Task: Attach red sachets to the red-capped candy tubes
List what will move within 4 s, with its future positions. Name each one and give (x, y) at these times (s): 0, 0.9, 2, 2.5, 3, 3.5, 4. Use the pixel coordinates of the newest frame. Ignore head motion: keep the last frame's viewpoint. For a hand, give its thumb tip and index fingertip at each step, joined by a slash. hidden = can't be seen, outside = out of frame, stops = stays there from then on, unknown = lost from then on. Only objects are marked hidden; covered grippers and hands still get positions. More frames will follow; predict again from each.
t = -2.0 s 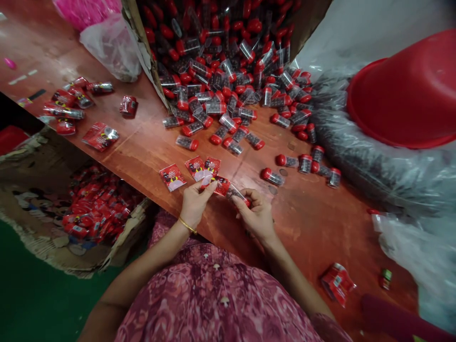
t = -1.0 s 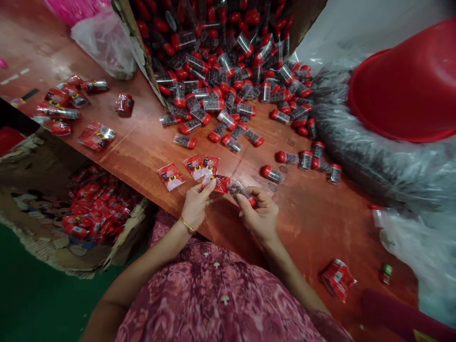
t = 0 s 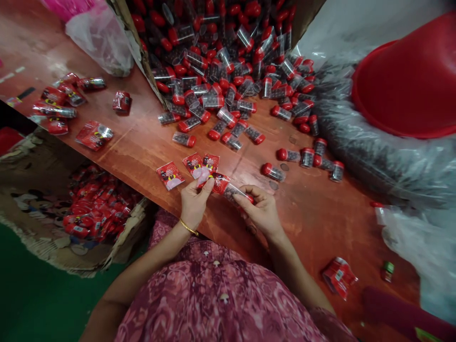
red-capped candy tube: (239, 194) (238, 193) (247, 198) (246, 199) (245, 195) (235, 193) (229, 189)
left hand: (212, 179)/(215, 183) (216, 180)/(215, 182) (220, 182)/(219, 185) (222, 184)/(221, 185) (228, 192)/(227, 187) (234, 203)/(230, 190) (222, 179)/(218, 182)
right hand: (234, 195)/(236, 197) (234, 192)/(235, 194) (240, 196)/(240, 198) (239, 199)/(238, 198) (238, 194)/(238, 195) (233, 192)/(232, 189) (233, 195)/(228, 189)

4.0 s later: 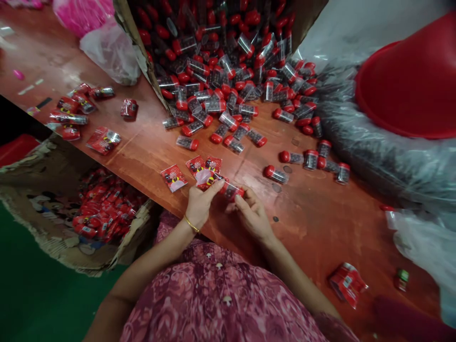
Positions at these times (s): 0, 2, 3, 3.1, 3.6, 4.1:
red-capped candy tube: (275, 175) (258, 169) (241, 164) (241, 164) (236, 165) (244, 184)
red printed sachet: (212, 166) (212, 166) (218, 166) (216, 162) (212, 179) (211, 179)
left hand: (224, 181)/(220, 184) (107, 209)/(99, 216) (215, 163)/(215, 158) (213, 165)/(214, 167) (214, 176)/(211, 180) (212, 175)/(208, 180)
right hand: (235, 197)/(230, 191) (251, 175)/(253, 169) (220, 165)/(217, 169) (223, 165)/(222, 174) (230, 169)/(231, 165) (255, 185)/(260, 179)

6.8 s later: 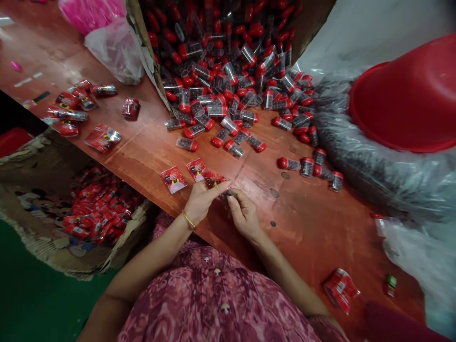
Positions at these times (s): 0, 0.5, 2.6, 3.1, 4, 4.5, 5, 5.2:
red-capped candy tube: (227, 194) (230, 186) (185, 183) hidden hidden hidden hidden hidden
red printed sachet: (215, 180) (221, 170) (186, 182) hidden hidden hidden hidden hidden
red printed sachet: hidden hidden (195, 166) (195, 166) (195, 166) (198, 164) (209, 170) (211, 175)
left hand: (232, 182)/(229, 184) (233, 183)/(233, 185) (184, 189)/(185, 178) (136, 187)/(135, 179) (196, 172)/(201, 167) (199, 172)/(203, 171) (209, 179)/(209, 170) (213, 181)/(214, 183)

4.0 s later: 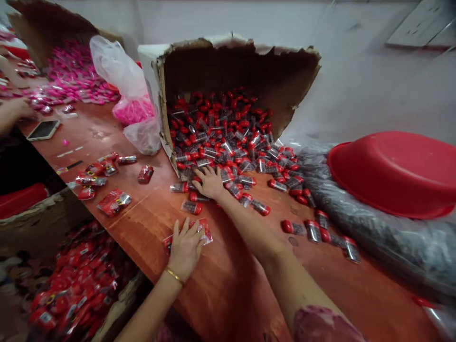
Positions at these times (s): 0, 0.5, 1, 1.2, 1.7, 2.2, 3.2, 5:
red-capped candy tube: hidden (241, 222) (244, 234) (244, 234) (244, 234) (251, 254) (251, 296) hidden
red printed sachet: (204, 231) (204, 232) (217, 248) (219, 255) (214, 261) (214, 262) (225, 282) hidden
red-capped candy tube: hidden hidden (277, 255) (277, 255) (277, 255) (277, 255) (277, 255) (257, 247)
left hand: (201, 237)/(206, 231) (204, 238)/(208, 236) (216, 253)/(215, 240) (220, 257)/(221, 256) (221, 262)/(217, 260) (215, 252)/(209, 256) (224, 267)/(220, 273) (150, 249)/(147, 236)
right hand: (194, 182)/(195, 170) (240, 216)/(239, 200) (223, 249)/(220, 253) (226, 260)/(221, 261) (223, 254)/(221, 261) (240, 262)/(244, 248) (248, 295)/(241, 290) (248, 252)/(254, 239)

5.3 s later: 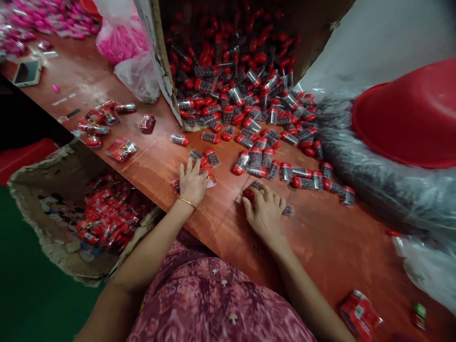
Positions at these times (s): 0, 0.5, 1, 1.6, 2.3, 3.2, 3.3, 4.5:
red-capped candy tube: (252, 191) (256, 189) (256, 189) (252, 185) (239, 215) (242, 200) (243, 198) (223, 201)
red printed sachet: (208, 176) (210, 180) (224, 184) (227, 187) (222, 188) (224, 182) (225, 182) (211, 187)
left hand: (209, 179)/(211, 176) (211, 178)/(212, 177) (226, 187)/(224, 192) (227, 186)/(221, 192) (223, 188)/(218, 194) (239, 204)/(232, 198) (235, 202)/(232, 199) (225, 192)/(226, 190)
right hand: (245, 197)/(249, 189) (229, 193)/(228, 186) (230, 187)/(233, 202) (257, 191)/(254, 180) (244, 223)/(243, 207) unknown

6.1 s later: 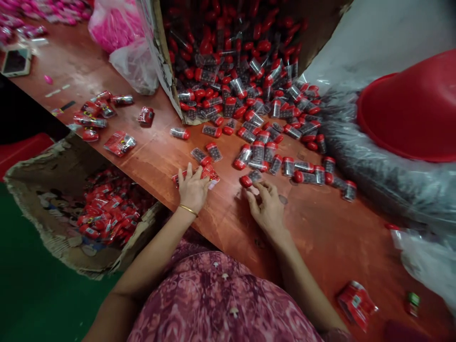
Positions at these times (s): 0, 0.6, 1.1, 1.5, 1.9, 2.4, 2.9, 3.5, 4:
red-capped candy tube: (250, 179) (253, 178) (253, 178) (251, 180) (246, 206) (243, 207) (239, 199) (234, 195) (221, 195)
red printed sachet: (210, 177) (220, 176) (223, 186) (226, 187) (227, 189) (227, 195) (223, 184) (218, 177) (208, 179)
left hand: (211, 181)/(211, 180) (220, 179)/(217, 176) (229, 188)/(222, 191) (228, 182)/(222, 188) (229, 182)/(223, 192) (229, 185)/(223, 197) (236, 194)/(229, 191) (230, 189)/(233, 197) unknown
right hand: (248, 193)/(249, 183) (227, 175)/(225, 185) (230, 190)/(227, 201) (255, 180)/(256, 171) (243, 213)/(242, 208) (236, 211)/(237, 208) (236, 200)/(235, 199) (231, 197)/(232, 197) (226, 200)/(222, 197)

